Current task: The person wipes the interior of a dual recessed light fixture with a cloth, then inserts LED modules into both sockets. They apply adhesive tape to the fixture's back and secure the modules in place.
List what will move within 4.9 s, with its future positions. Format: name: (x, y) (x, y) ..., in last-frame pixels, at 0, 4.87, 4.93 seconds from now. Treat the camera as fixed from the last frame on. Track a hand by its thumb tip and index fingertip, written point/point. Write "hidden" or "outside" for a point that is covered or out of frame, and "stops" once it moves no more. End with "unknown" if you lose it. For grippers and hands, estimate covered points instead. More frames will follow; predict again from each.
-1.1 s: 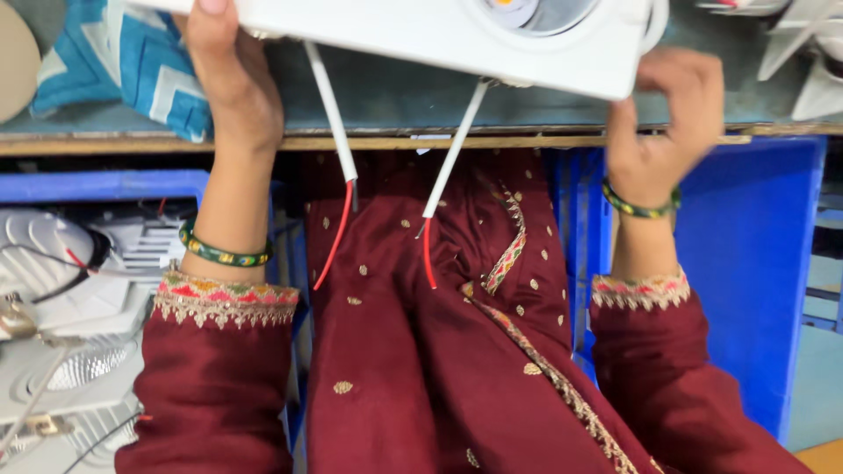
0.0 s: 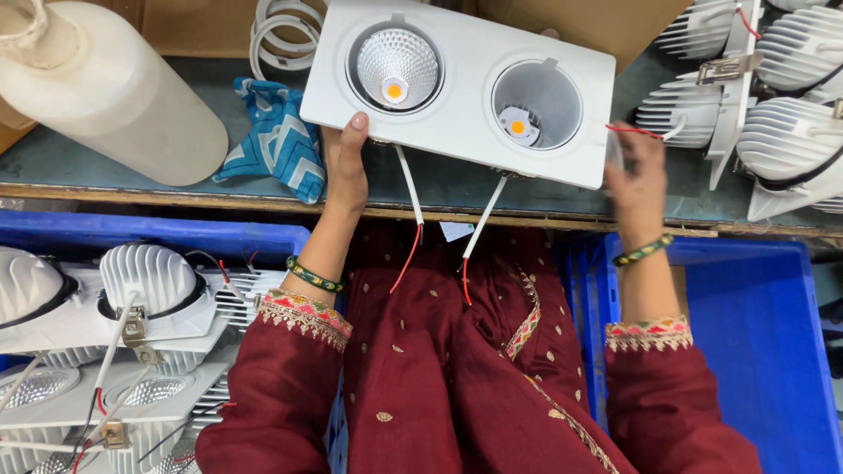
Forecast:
white dual recessed light fixture: (461, 95) (459, 196) (459, 196)
left hand: (360, 119)/(346, 83) (448, 192)/(440, 172) (448, 192)/(440, 173)

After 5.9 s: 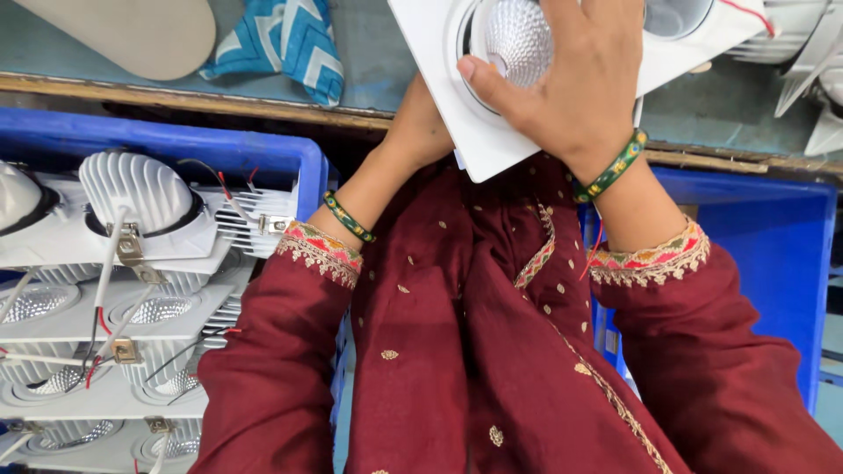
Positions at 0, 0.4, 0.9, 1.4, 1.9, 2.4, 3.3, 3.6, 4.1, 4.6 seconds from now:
faceted silver reflector cup: (516, 39) (518, 40) (516, 39) (515, 38) (514, 48) (514, 49) (517, 57) (520, 52) (519, 61) (524, 66)
left hand: (490, 101)/(491, 65) (492, 106)/(490, 67) (494, 108)/(487, 68) (494, 108)/(490, 69) (490, 107)/(487, 75) (492, 107)/(487, 67) (498, 118)/(490, 70) (495, 116)/(490, 70) (495, 123)/(491, 77) (498, 123)/(494, 73)
right hand: (479, 69)/outside (473, 62)/outside (474, 58)/outside (464, 55)/outside (474, 73)/outside (477, 71)/outside (500, 142)/(542, 37) (490, 128)/(511, 66) (488, 124)/(506, 69) (490, 116)/(513, 45)

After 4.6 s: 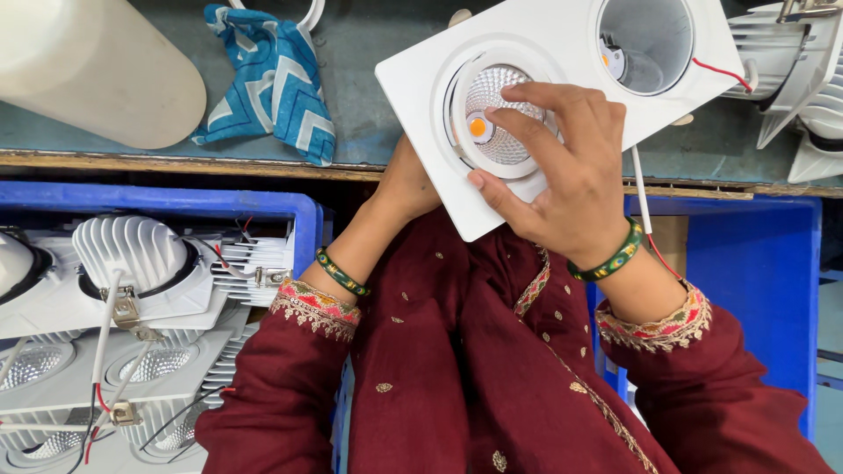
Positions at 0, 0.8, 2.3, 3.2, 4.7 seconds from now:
white plastic retaining ring: (504, 115) (505, 115) (510, 105) (540, 101) (738, 114)
right hand: (470, 179)/(488, 115) (498, 180)/(517, 106) (487, 166)/(495, 22) (547, 180)/(549, 146) (539, 177)/(534, 128)

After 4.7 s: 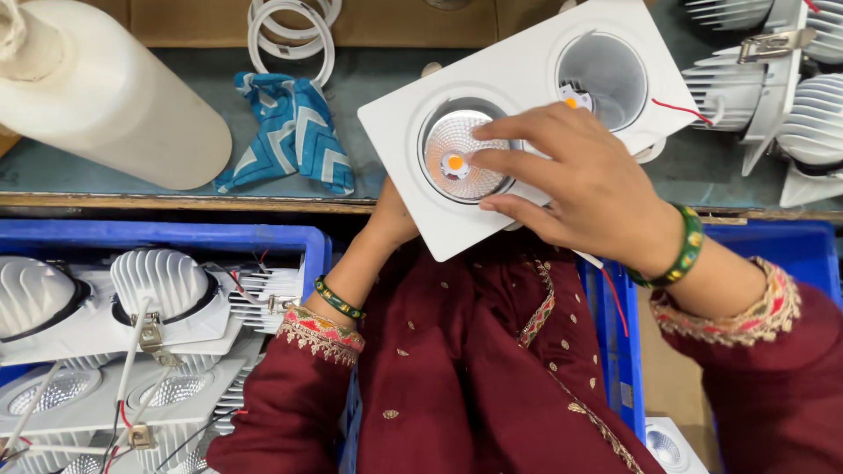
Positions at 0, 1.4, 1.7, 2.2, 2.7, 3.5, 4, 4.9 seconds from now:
right hand: (496, 205)/(486, 165) (486, 192)/(452, 156) (492, 180)/(483, 178) (494, 180)/(509, 180) (514, 194)/(495, 179) (489, 187)/(460, 154) (484, 191)/(458, 163) (697, 146)/(705, 141)

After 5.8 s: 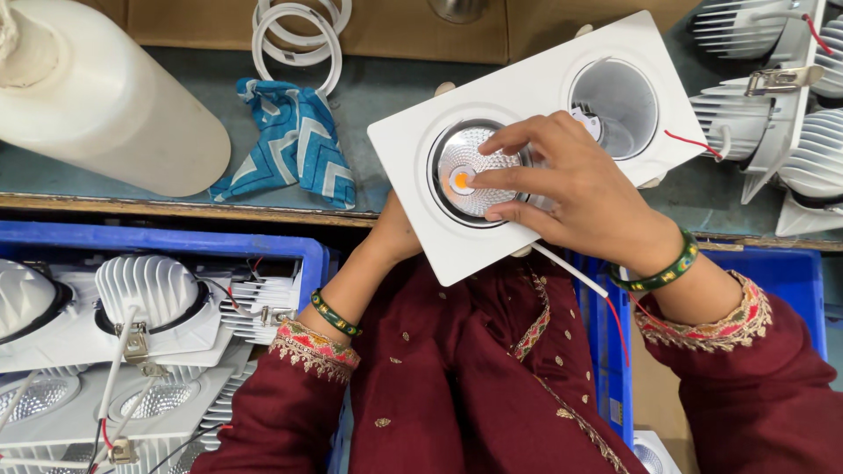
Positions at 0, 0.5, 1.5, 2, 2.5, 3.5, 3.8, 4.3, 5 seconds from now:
white dual recessed light fixture: (540, 141) (540, 145) (535, 149) (516, 131) (508, 126) (533, 147) (541, 153) stops
white plastic retaining ring: (665, 184) (665, 184) (665, 184) hidden hidden (679, 252) (519, 217) (494, 199) (493, 200)
faceted silver reflector cup: (478, 170) (475, 177) (481, 174) (451, 156) (442, 153) (473, 174) (485, 182) (493, 181) (492, 183)
left hand: (466, 215)/(460, 174) (466, 216)/(457, 174) (465, 219)/(456, 178) (440, 205)/(436, 178) (428, 193)/(427, 170) (467, 217)/(455, 179) (476, 228)/(465, 195) stops
right hand: (497, 217)/(476, 184) (487, 219)/(476, 197) (606, 200)/(615, 172) (632, 170)/(670, 135) (609, 182)/(662, 135) (670, 287)/(672, 194) (479, 254)/(516, 164) (444, 227)/(504, 136) (443, 214)/(509, 136)

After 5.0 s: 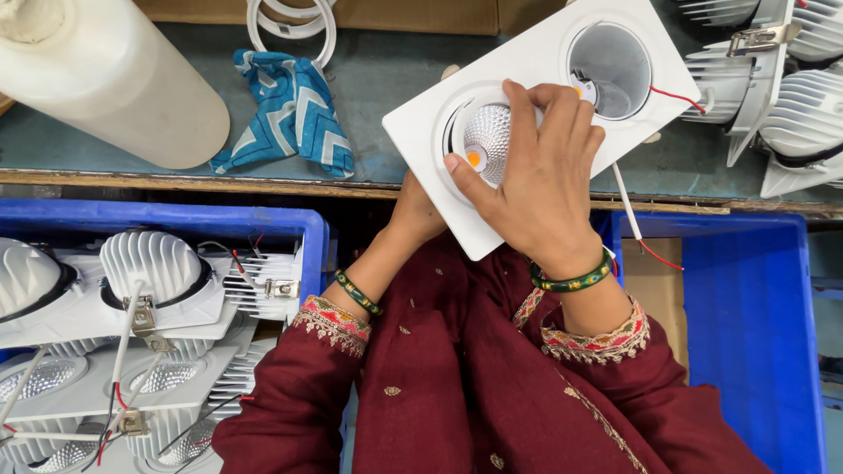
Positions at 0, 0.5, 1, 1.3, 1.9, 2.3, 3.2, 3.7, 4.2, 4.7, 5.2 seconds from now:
right hand: (451, 164)/(514, 82) (450, 163)/(515, 81) (477, 185)/(531, 75) (517, 222)/(548, 144) (476, 227)/(488, 159) (511, 195)/(532, 122) (473, 190)/(505, 76) (472, 191)/(496, 84) (497, 167)/(514, 63) (565, 125)/(581, 71) (547, 145)/(559, 102)

